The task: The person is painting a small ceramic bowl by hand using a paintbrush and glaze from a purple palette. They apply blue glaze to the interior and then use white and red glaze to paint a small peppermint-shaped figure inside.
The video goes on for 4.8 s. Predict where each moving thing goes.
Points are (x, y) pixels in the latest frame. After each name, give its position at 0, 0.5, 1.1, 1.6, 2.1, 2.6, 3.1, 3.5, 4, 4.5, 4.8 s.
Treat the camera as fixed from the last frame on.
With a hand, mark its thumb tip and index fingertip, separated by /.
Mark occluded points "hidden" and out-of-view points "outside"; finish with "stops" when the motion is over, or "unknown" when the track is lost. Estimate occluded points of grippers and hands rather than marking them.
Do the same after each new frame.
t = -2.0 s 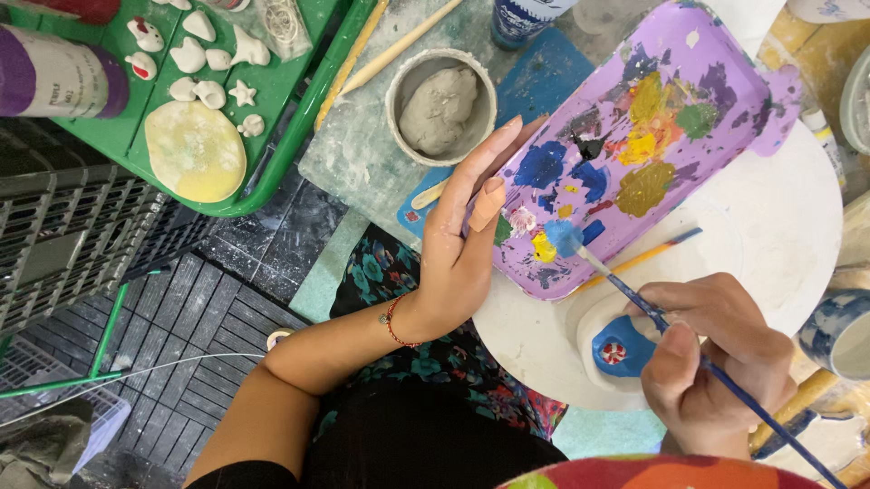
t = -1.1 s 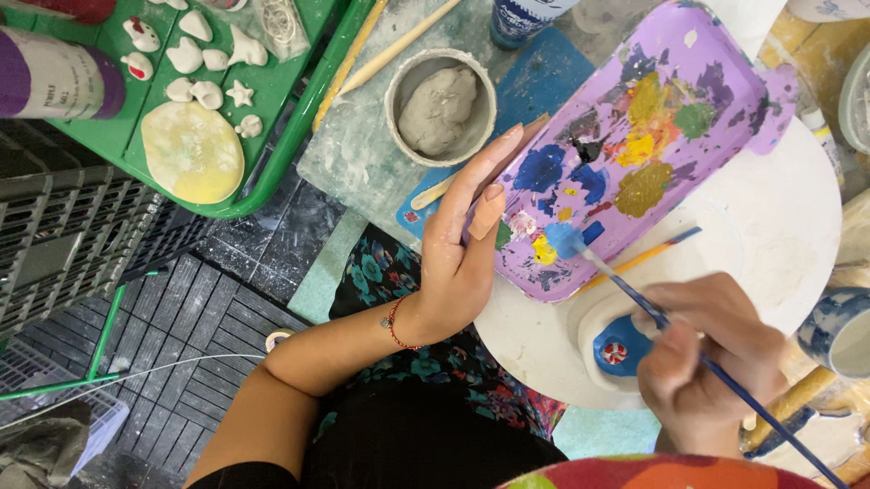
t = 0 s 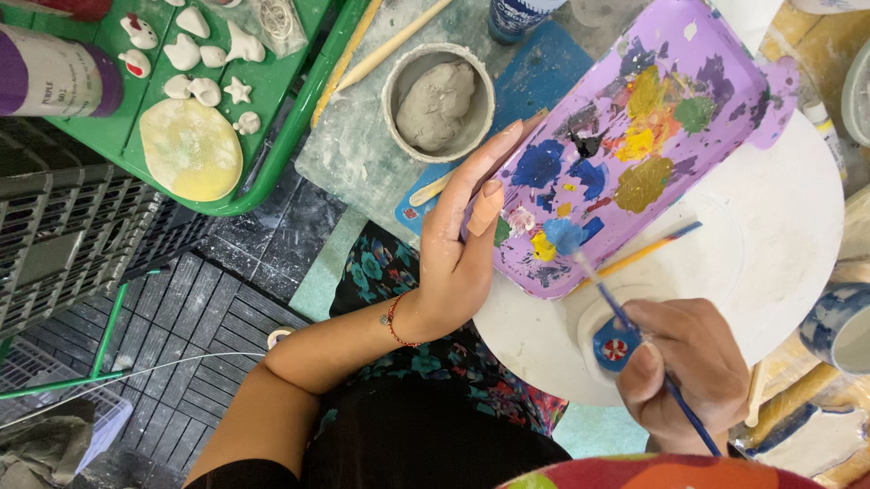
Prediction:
blue-handled paintbrush: (652, 363) (684, 359) (677, 358) (700, 361) (779, 396) (737, 417) (727, 413) (733, 424) (725, 434) (735, 419) (727, 435)
small white ceramic bowl with blue interior: (618, 340) (618, 340) (618, 340) (618, 340) (618, 340) (639, 332) stops
left hand: (499, 188)/(513, 139) (502, 188)/(515, 141) (500, 189)/(513, 142) (501, 187)/(514, 140) (576, 327)/(558, 266) (632, 405)/(681, 320) (638, 393)/(682, 315) (636, 390)/(673, 315) stops
right hand: (629, 329)/(638, 331) (655, 320)/(650, 326) (646, 317)/(644, 331) (696, 328)/(698, 328) (838, 399)/(796, 388) (742, 400)/(732, 402) (723, 389)/(723, 395) (729, 403)/(734, 402) (735, 426)/(740, 420) (740, 398)/(712, 399) (692, 429)/(681, 412)

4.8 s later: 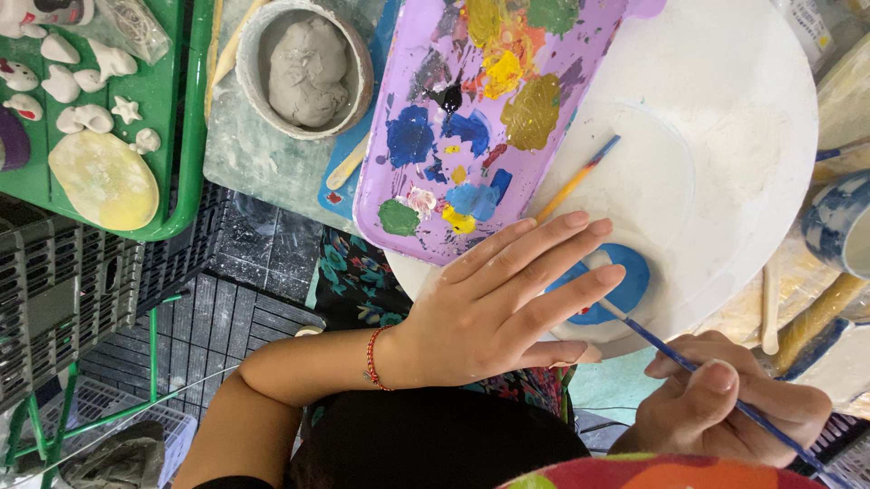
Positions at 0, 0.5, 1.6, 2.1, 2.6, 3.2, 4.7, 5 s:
blue-handled paintbrush: (715, 386) (714, 390) (738, 344) (740, 332) (622, 396) (749, 315) (719, 248) (716, 252)
left hand: (592, 354)/(602, 266) (597, 356)/(613, 267) (596, 359)/(615, 274) (595, 357)/(627, 288) (593, 354)/(628, 285) (586, 353)/(609, 272) (579, 355)/(602, 311) (578, 354)/(602, 314)
right hand: (670, 386)/(667, 365) (666, 369)/(664, 363) (773, 351)/(771, 334) (752, 335)/(753, 318) (622, 376)/(641, 385) (782, 312)/(759, 294) (698, 251)/(691, 245) (705, 254)/(696, 246)

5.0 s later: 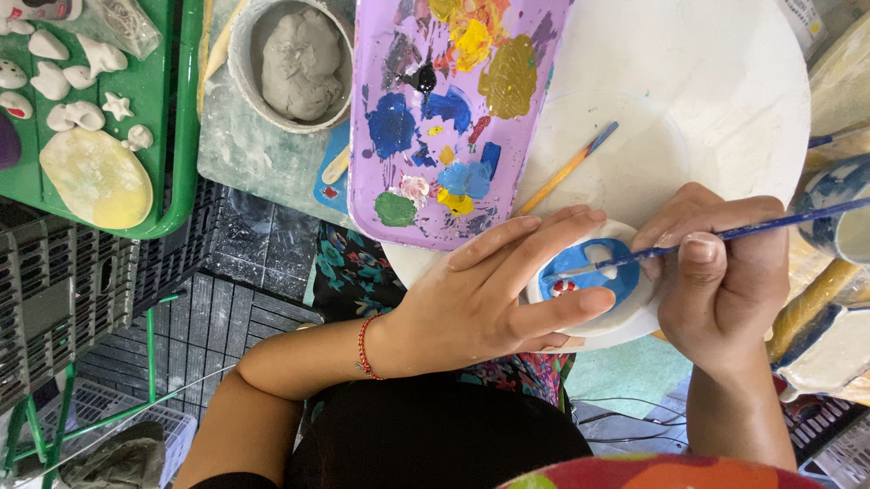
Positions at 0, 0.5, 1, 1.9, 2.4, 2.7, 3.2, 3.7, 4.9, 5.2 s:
blue-handled paintbrush: (714, 236) (711, 273) (723, 307) (721, 314) (716, 303) (715, 312) (733, 360) (735, 380) (632, 333) (615, 318)
small white ceramic bowl with blue interior: (593, 278) (592, 276) (594, 275) (593, 277) (595, 275) (594, 275) (593, 278) (592, 277) (578, 305) (577, 297)
left hand: (577, 343)/(599, 298) (571, 342)/(608, 293) (570, 343)/(611, 287) (572, 342)/(612, 287) (577, 339)/(610, 290) (575, 339)/(609, 290) (580, 342)/(613, 293) (583, 338)/(620, 299) (562, 360)/(571, 286) (571, 353)/(573, 276)
right hand: (703, 237)/(693, 231) (702, 275)/(710, 246) (707, 287)/(728, 275) (756, 306)/(751, 285) (746, 296)/(741, 281) (735, 298)/(738, 290) (723, 334)/(747, 335) (735, 348)/(720, 334) (577, 270)/(609, 273) (570, 268)/(600, 271)

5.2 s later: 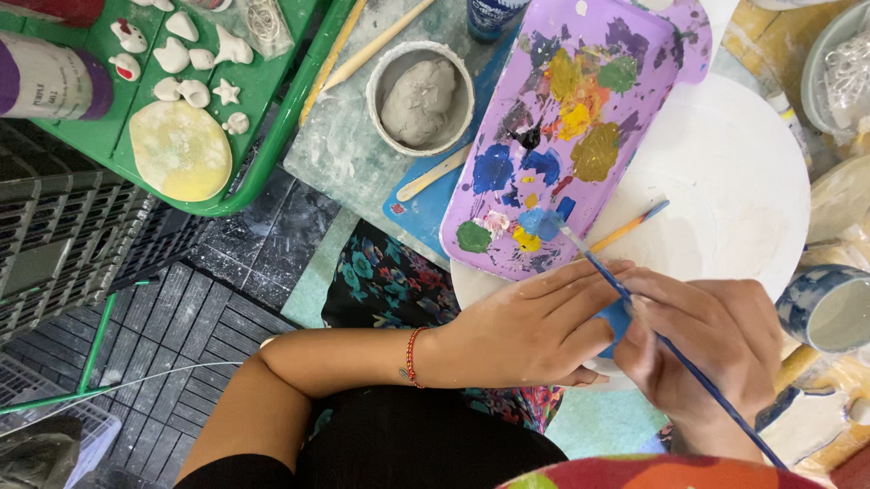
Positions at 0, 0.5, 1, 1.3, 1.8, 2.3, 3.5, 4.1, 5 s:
blue-handled paintbrush: (663, 340) (708, 454) (601, 431) (601, 427) (601, 426) (600, 426) (662, 439) (671, 442) (696, 435)
small white ceramic bowl with blue interior: (612, 326) (621, 319) (626, 318) stops
left hand: (597, 376)/(614, 306) (587, 378)/(567, 333) (610, 369)/(573, 327) (607, 369)/(579, 323) (606, 364)/(582, 322) (611, 362)/(574, 324) (619, 364)/(582, 326) (620, 368)/(582, 325) (613, 361)/(582, 325)
right hand: (625, 295)/(657, 299) outside/(749, 457) (598, 421)/(618, 431) (592, 412)/(616, 427) (584, 412)/(617, 430) (596, 412)/(617, 430) (701, 464)/(719, 440) (710, 463)/(728, 448) (751, 468)/(723, 428)

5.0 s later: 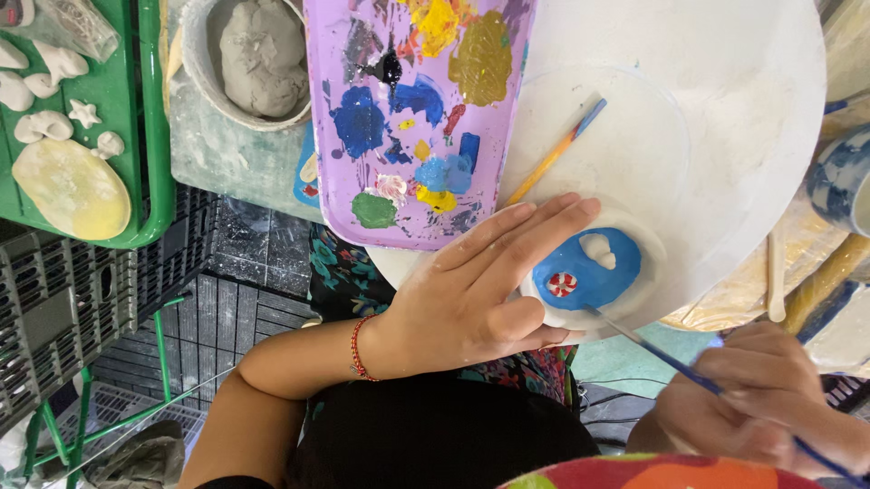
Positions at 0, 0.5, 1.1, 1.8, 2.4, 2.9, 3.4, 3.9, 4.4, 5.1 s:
blue-handled paintbrush: (714, 387) (791, 328) (641, 292) (623, 296) (647, 329) (647, 336) (847, 317) (697, 381) (671, 356) (650, 353)
small white ceramic bowl with blue interior: (591, 270) (585, 275) (578, 296) (575, 300) (582, 298) (579, 300) (587, 289) (585, 282) stops
left hand: (583, 326)/(524, 298) (581, 331)/(522, 302) (567, 359)/(561, 320) (565, 350)/(560, 316) (539, 345)/(552, 326) (551, 345)/(560, 320) (577, 352)/(558, 307) (579, 340)/(531, 302) (579, 342)/(523, 315) (576, 339)/(524, 311)
right hand: (782, 426)/(751, 372) outside/(824, 371) (586, 254)/(596, 252) (584, 261)/(592, 263) (594, 278)/(602, 282) (592, 279)/(594, 276) (842, 389)/(829, 337) (751, 460)/(738, 405) (721, 427)/(727, 388) (681, 429)/(686, 385)

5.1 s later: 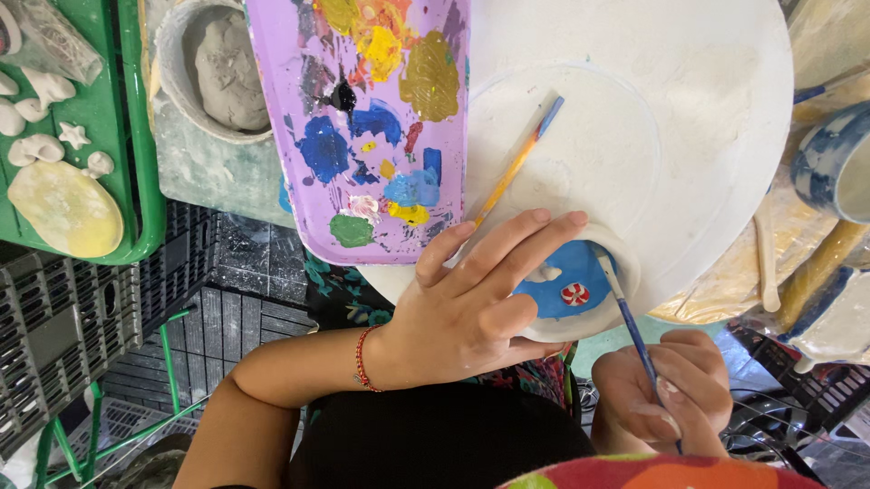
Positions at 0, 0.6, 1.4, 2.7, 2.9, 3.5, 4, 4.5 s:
right hand: (672, 427)/(677, 382) (653, 418)/(660, 391) (670, 426)/(674, 384) (645, 398)/(652, 388) (675, 437)/(671, 396) (672, 437)/(676, 392) (665, 427)/(668, 387) (667, 437)/(662, 389)

